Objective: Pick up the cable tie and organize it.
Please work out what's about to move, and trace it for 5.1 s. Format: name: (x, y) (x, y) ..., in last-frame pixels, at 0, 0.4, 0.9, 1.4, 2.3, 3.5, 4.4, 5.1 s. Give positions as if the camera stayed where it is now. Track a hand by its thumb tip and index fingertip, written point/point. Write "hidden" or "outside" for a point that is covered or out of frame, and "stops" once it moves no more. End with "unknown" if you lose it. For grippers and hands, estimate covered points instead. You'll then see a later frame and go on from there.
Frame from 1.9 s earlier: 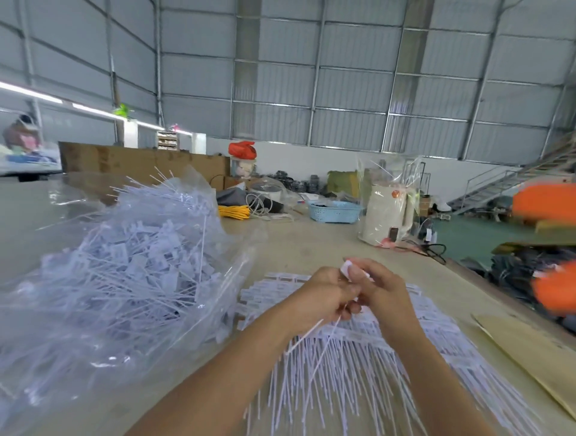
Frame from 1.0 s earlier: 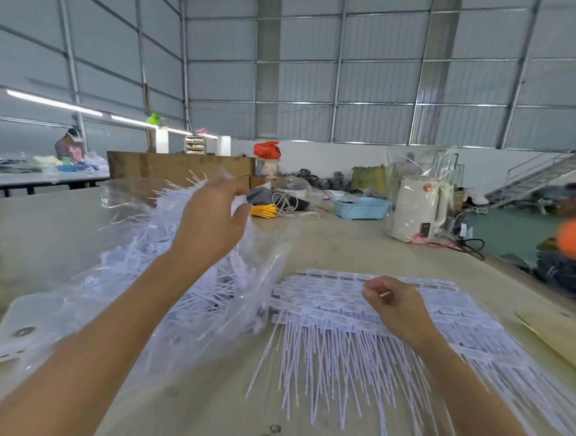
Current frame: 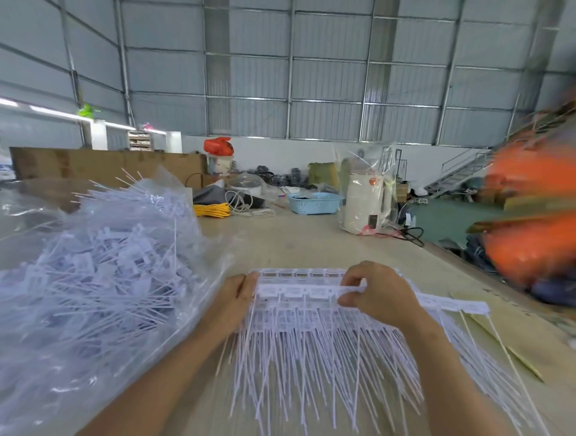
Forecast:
strip of white cable ties: (364, 297) (392, 298) (376, 324) (372, 326) (390, 350) (391, 329) (392, 331) (405, 352)
left hand: (255, 270)/(248, 297) (273, 280)/(274, 285) (289, 275)/(292, 277) (287, 276)/(278, 303) (294, 279)/(303, 301) (284, 274)/(286, 307) (197, 238)/(187, 222) (298, 282)/(297, 308)
right hand: (335, 296)/(341, 290) (361, 295)/(364, 288) (292, 286)/(294, 286) (286, 296)/(282, 309) (280, 305)/(282, 274) (288, 291)/(298, 307) (302, 275)/(312, 289) (300, 298)/(310, 288)

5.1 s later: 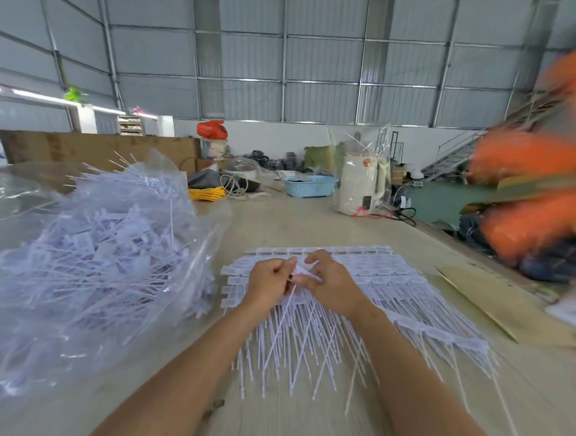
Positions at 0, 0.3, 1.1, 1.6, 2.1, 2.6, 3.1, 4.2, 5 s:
strip of white cable ties: (392, 318) (398, 323) (405, 318) (406, 330) (400, 319) (387, 298) (384, 307) (394, 316) (384, 314)
white cable tie bunch: hidden hidden (257, 257) (289, 288) (285, 269) (269, 266) (163, 45) hidden hidden
left hand: (292, 258)/(291, 281) (297, 254)/(300, 273) (269, 251)/(274, 260) (304, 249)/(318, 270) (302, 254)/(304, 277) (277, 257)/(274, 273) (192, 15)/(212, 56) (328, 243)/(315, 251) (301, 255)/(300, 272)
right hand: (294, 273)/(303, 263) (301, 271)/(305, 289) (307, 240)/(310, 255) (298, 265)/(289, 249) (303, 274)/(312, 290) (300, 253)/(304, 267) (302, 260)/(317, 276) (321, 261)/(314, 261) (303, 266)/(305, 281)

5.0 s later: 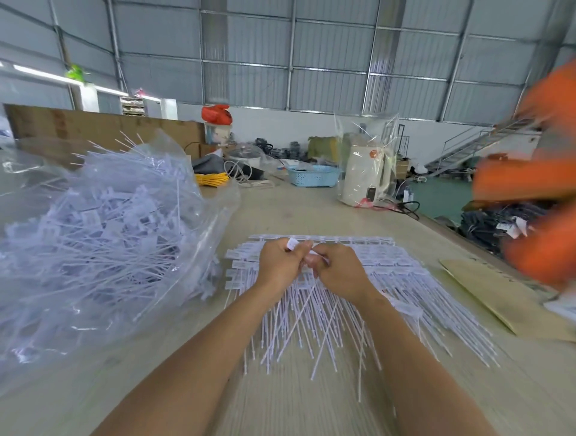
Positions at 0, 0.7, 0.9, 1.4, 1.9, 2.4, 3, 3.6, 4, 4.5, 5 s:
strip of white cable ties: (387, 301) (384, 291) (348, 278) (348, 280) (342, 273) (336, 265) (342, 269) (323, 261) (319, 269) (318, 269) (334, 234)
white cable tie bunch: hidden (295, 273) (295, 264) (289, 244) (293, 223) hidden hidden hidden hidden hidden hidden
left hand: (307, 241)/(306, 257) (300, 216)/(326, 248) (315, 232)/(324, 250) (305, 237)/(307, 252) (305, 212)/(308, 230) (188, 151)/(175, 182) (322, 184)/(314, 198) (302, 245)/(303, 269) (303, 244)/(304, 266) (302, 241)/(298, 268) (274, 243)/(277, 263)
right hand: (308, 252)/(309, 267) (311, 234)/(307, 233) (308, 248)/(302, 223) (306, 251)/(315, 268) (323, 235)/(337, 255) (318, 237)/(331, 258) (315, 236)/(331, 257) (307, 255)/(312, 236) (309, 260)/(316, 274) (308, 264)/(313, 275) (317, 218)/(324, 237)

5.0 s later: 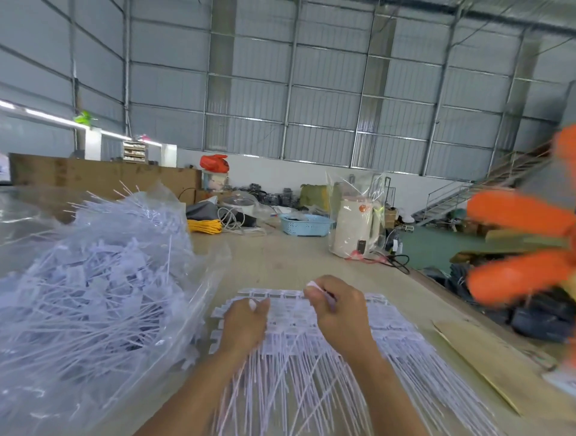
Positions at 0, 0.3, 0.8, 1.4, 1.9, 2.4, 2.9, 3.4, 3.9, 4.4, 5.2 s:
strip of white cable ties: (326, 298) (312, 309) (299, 325) (302, 332) (303, 312) (301, 310) (304, 313) (301, 315) (303, 310) (293, 323) (297, 324)
white cable tie bunch: (253, 307) (291, 324) (278, 311) (278, 313) (268, 307) (272, 310) (184, 195) hidden hidden hidden hidden
left hand: (265, 301)/(266, 324) (294, 280)/(317, 316) (294, 298)/(296, 324) (293, 306)/(288, 328) (281, 298)/(285, 312) (286, 292)/(294, 313) (220, 200)/(201, 200) (230, 226)/(217, 221) (303, 299)/(302, 327) (294, 305)/(294, 329) (299, 305)/(283, 321)
right hand: (310, 280)/(317, 302) (299, 297)/(296, 306) (294, 321)/(299, 345) (294, 318)/(295, 325) (288, 299)/(291, 318) (299, 318)/(292, 298) (302, 316)/(296, 305) (304, 325)/(294, 306) (302, 315)/(307, 300) (292, 319)/(294, 341) (302, 319)/(302, 328)

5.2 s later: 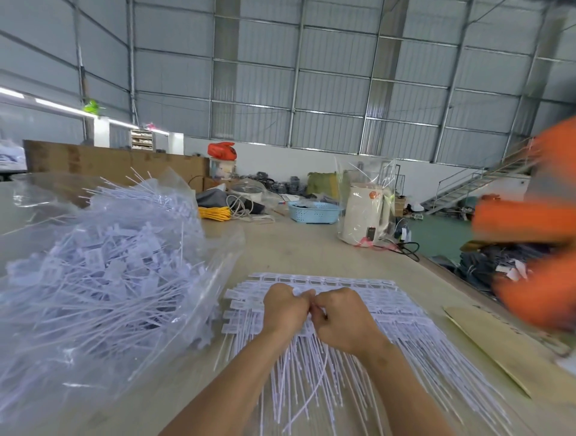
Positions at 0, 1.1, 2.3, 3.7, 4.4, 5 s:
strip of white cable ties: (311, 307) (307, 199) hidden hidden hidden hidden
strip of white cable ties: hidden hidden (345, 326) (367, 332) (389, 353) (390, 361)
white cable tie bunch: hidden hidden hidden hidden (280, 303) (273, 285)
left hand: (312, 289)/(297, 304) (315, 211)/(320, 211) (259, 307)/(266, 298) (276, 272)/(266, 289) (290, 257)/(312, 290) (294, 274)/(292, 295)
right hand: (315, 302)/(315, 311) (356, 255)/(332, 267) (321, 318)/(321, 304) (278, 289)/(272, 288) (289, 273)/(286, 266) (290, 298)/(294, 316)

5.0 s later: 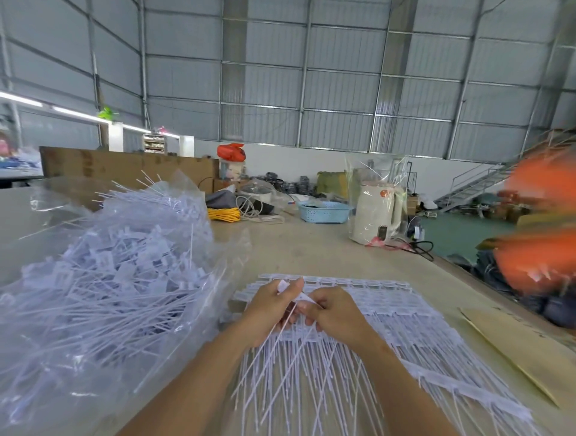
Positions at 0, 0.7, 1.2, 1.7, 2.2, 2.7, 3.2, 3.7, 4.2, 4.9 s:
strip of white cable ties: (405, 367) (415, 326) (414, 373) (408, 370) (420, 333) (397, 346) (410, 355) (406, 361) (401, 357) (392, 341)
white cable tie bunch: (283, 288) (254, 283) (297, 294) (286, 291) (253, 280) (174, 185) hidden hidden hidden hidden
left hand: (304, 276)/(302, 298) (267, 268)/(269, 283) (319, 275)/(323, 296) (307, 283)/(303, 298) (273, 272)/(271, 284) (200, 188)/(187, 178) (293, 210)/(286, 214) (314, 283)/(319, 302) (311, 288)/(306, 309) (303, 269)/(323, 297)
right hand: (300, 301)/(304, 320) (288, 272)/(300, 292) (308, 276)/(296, 275) (302, 299)/(304, 320) (309, 268)/(316, 285) (318, 277)/(322, 292) (312, 275)/(307, 282) (314, 304)/(315, 281) (310, 303)/(322, 321) (306, 281)/(307, 285)

